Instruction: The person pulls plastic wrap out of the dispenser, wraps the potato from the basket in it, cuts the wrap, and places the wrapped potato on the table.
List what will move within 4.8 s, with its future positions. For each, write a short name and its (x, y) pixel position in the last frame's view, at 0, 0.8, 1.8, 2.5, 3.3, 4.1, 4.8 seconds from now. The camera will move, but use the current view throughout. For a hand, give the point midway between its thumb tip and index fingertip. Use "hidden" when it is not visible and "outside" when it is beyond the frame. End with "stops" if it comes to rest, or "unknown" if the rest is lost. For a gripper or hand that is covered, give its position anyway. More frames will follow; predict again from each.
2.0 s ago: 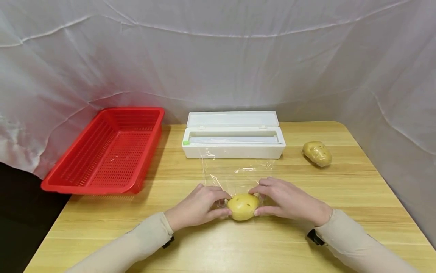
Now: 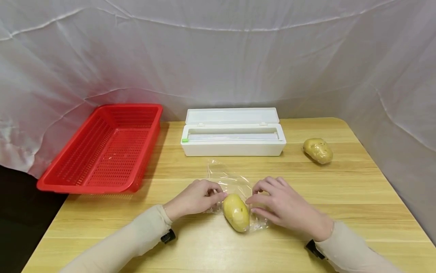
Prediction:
yellow potato: (236, 212) (227, 219) (233, 210) (233, 201) (232, 192) (232, 185) (230, 173)
clear plastic wrap sheet: (236, 197) (237, 205) (226, 202) (227, 197) (232, 189) (231, 185) (230, 173)
left hand: (226, 198) (225, 209) (231, 214) (226, 198) (225, 192) (222, 182) (216, 169)
right hand: (250, 209) (256, 208) (249, 198) (237, 197) (237, 183) (238, 183) (241, 166)

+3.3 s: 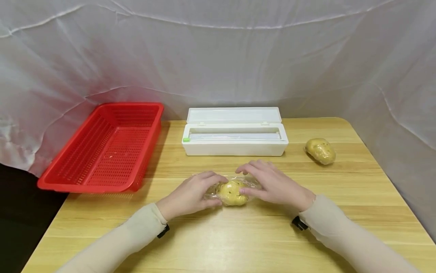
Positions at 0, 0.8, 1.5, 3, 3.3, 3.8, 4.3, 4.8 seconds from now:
yellow potato: (233, 193) (233, 185) (232, 173) (229, 176) stops
clear plastic wrap sheet: (233, 190) (232, 185) (232, 173) (226, 177) (226, 177) (228, 176) (231, 176) (232, 176)
left hand: (226, 192) (223, 182) (218, 169) (212, 176) (208, 175) (211, 168) (218, 168) (227, 179)
right hand: (238, 184) (240, 183) (243, 166) (233, 174) stops

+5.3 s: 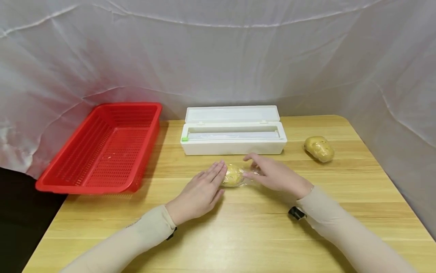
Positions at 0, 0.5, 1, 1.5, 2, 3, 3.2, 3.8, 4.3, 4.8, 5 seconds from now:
yellow potato: (230, 175) (231, 177) (231, 177) (231, 177) (229, 177) (229, 178) (229, 179) (230, 179) (234, 184) (240, 179) (245, 177)
clear plastic wrap sheet: (234, 175) (235, 177) (235, 176) (233, 176) (229, 177) (229, 178) (228, 179) (230, 179) (234, 183) (239, 178) (245, 177)
right hand: (244, 169) (256, 179) (249, 166) (239, 173) (234, 178) (234, 181) (233, 179) (230, 180) (234, 182) (240, 174) (248, 173)

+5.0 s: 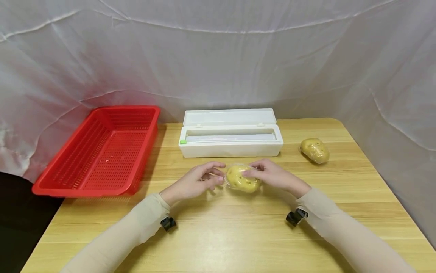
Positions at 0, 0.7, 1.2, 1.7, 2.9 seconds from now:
yellow potato: (243, 179) (291, 166) (305, 167) (307, 168) (306, 172)
clear plastic wrap sheet: (243, 178) (291, 166) (304, 167) (306, 168) (305, 172)
left hand: (226, 173) (225, 178) (223, 178) (219, 179) (194, 169)
right hand: (245, 175) (296, 163) (315, 166) stops

